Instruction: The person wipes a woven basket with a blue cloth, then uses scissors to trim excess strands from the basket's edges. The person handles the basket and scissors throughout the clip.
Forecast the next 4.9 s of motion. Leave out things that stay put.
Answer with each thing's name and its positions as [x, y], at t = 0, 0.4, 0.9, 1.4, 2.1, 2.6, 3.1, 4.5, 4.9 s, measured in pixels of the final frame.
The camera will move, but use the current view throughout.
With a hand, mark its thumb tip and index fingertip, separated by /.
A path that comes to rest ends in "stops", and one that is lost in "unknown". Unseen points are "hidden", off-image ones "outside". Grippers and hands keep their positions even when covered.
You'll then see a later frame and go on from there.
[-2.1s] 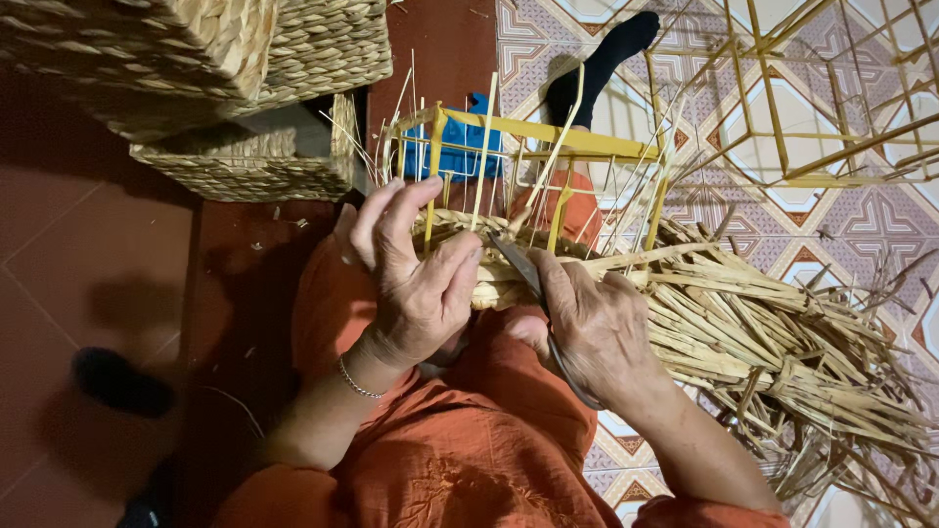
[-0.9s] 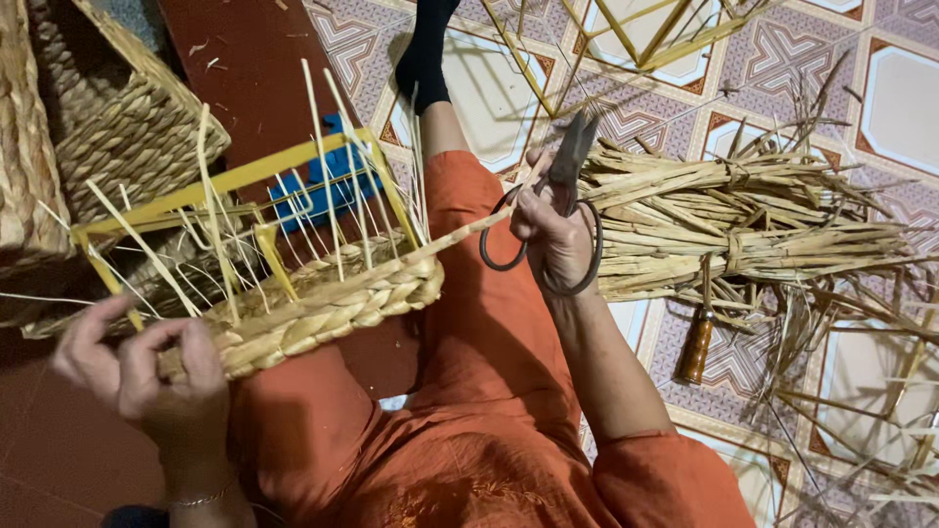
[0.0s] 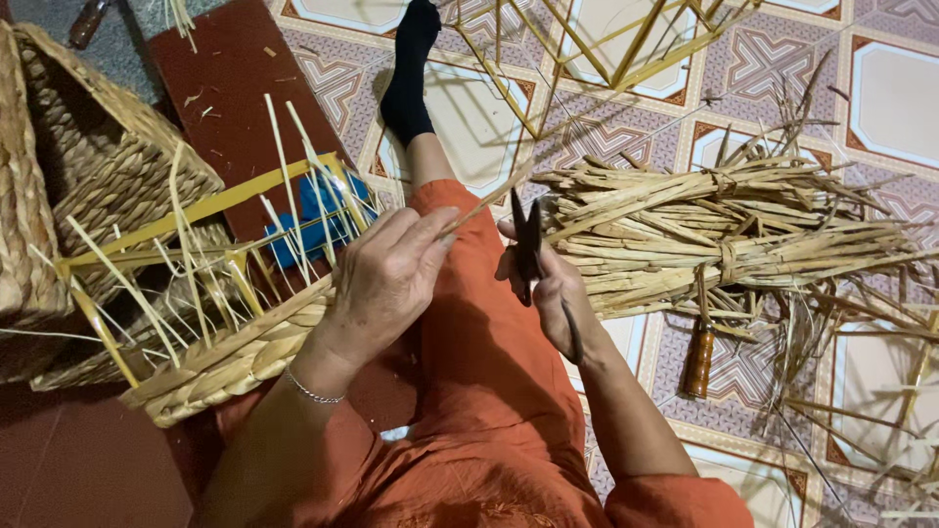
partly woven basket with yellow wire frame: [220, 301] [220, 301] [242, 301] [315, 312] [345, 340] [370, 259] [416, 243] [349, 263] [407, 233]
black metal scissors: [533, 261] [547, 262] [526, 270] [497, 278] [521, 316] [562, 294] [584, 285] [533, 251] [585, 279]
left hand: [449, 243]/[451, 213] [451, 254]/[464, 220] [507, 314]/[492, 285] [350, 415]/[318, 377] [300, 438]/[332, 393] [286, 339]/[299, 306] [347, 312]/[359, 285] [250, 307]/[246, 270] [313, 272]/[306, 237]
right hand: [556, 280]/[507, 223] [548, 277]/[525, 225] [510, 263]/[499, 252] [479, 303]/[478, 270] [499, 351]/[494, 306] [535, 318]/[537, 278] [561, 306]/[565, 273] [547, 259]/[519, 248] [603, 275]/[575, 263]

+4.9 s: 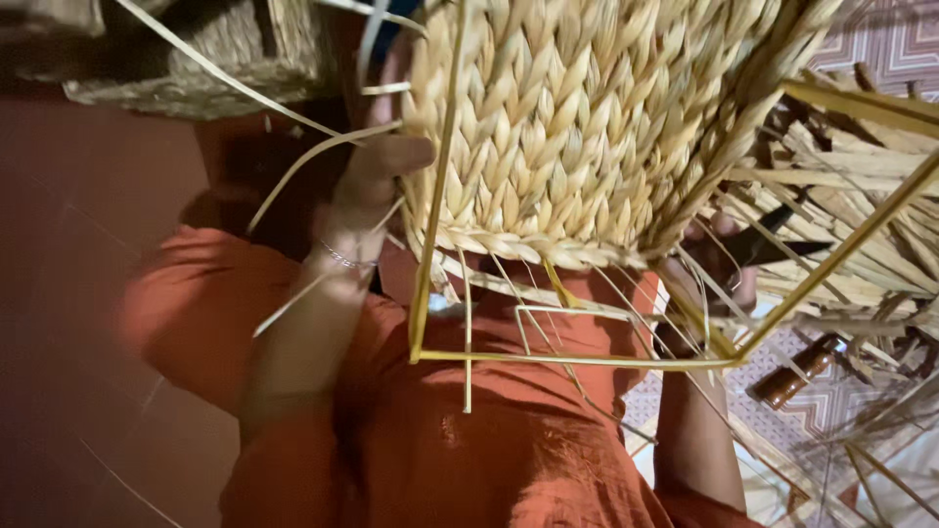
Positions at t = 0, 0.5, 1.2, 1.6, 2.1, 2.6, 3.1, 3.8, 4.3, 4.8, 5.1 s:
partly woven basket with yellow wire frame: [572, 117] [593, 78] [523, 63] [406, 92] [395, 101] [388, 105] [364, 104] [360, 118] [367, 107] [374, 121] [367, 118]
black metal scissors: [726, 257] [707, 262] [644, 274] [662, 272] [587, 145] [518, 171] [526, 115] [540, 138] [562, 114] [522, 62] [522, 56]
left hand: [411, 109]/[409, 44] [464, 118]/[471, 49] [369, 101]/[368, 57] [286, 131]/[287, 59] [287, 101]/[281, 64] [266, 75]/[278, 66] [274, 90]/[284, 73] [472, 22]/[474, 29] [486, 33]/[491, 41] [486, 41]/outside [478, 6]/[503, 48]
right hand: [756, 266]/[724, 230] [660, 263]/[694, 233] [609, 305]/[632, 245] [634, 286]/[643, 241] [572, 159]/[557, 109] [506, 189]/[523, 129] [504, 113]/[509, 143] [523, 152]/[529, 160] [557, 98]/[547, 146] [527, 38]/[509, 84] [510, 52]/[518, 120]

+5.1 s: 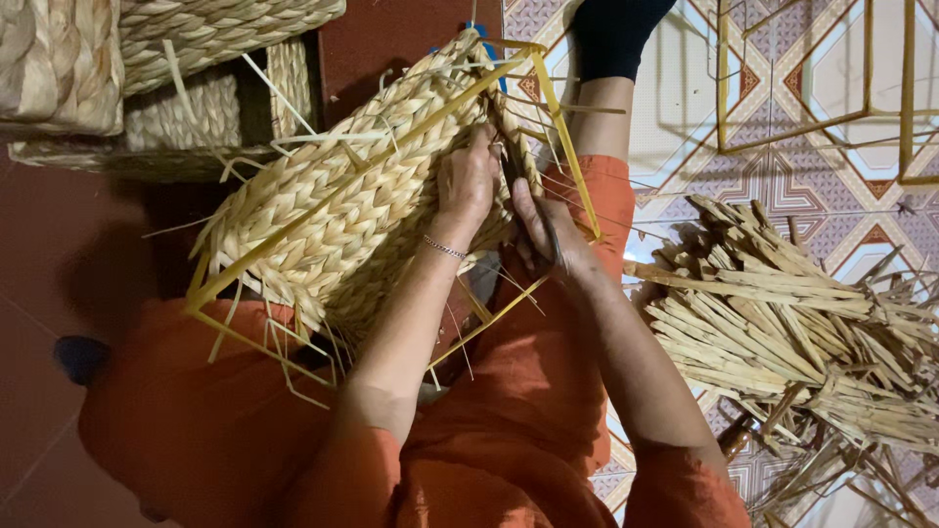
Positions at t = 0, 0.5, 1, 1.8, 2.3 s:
left hand: [483, 134]/[497, 167] [472, 138]/[490, 177] [479, 148]/[490, 164] [480, 145]/[491, 173] [480, 155]/[484, 154]
right hand: [515, 182]/[509, 231] [506, 184]/[507, 219] [496, 189]/[510, 212] [501, 188]/[504, 201] [499, 182]/[505, 207]

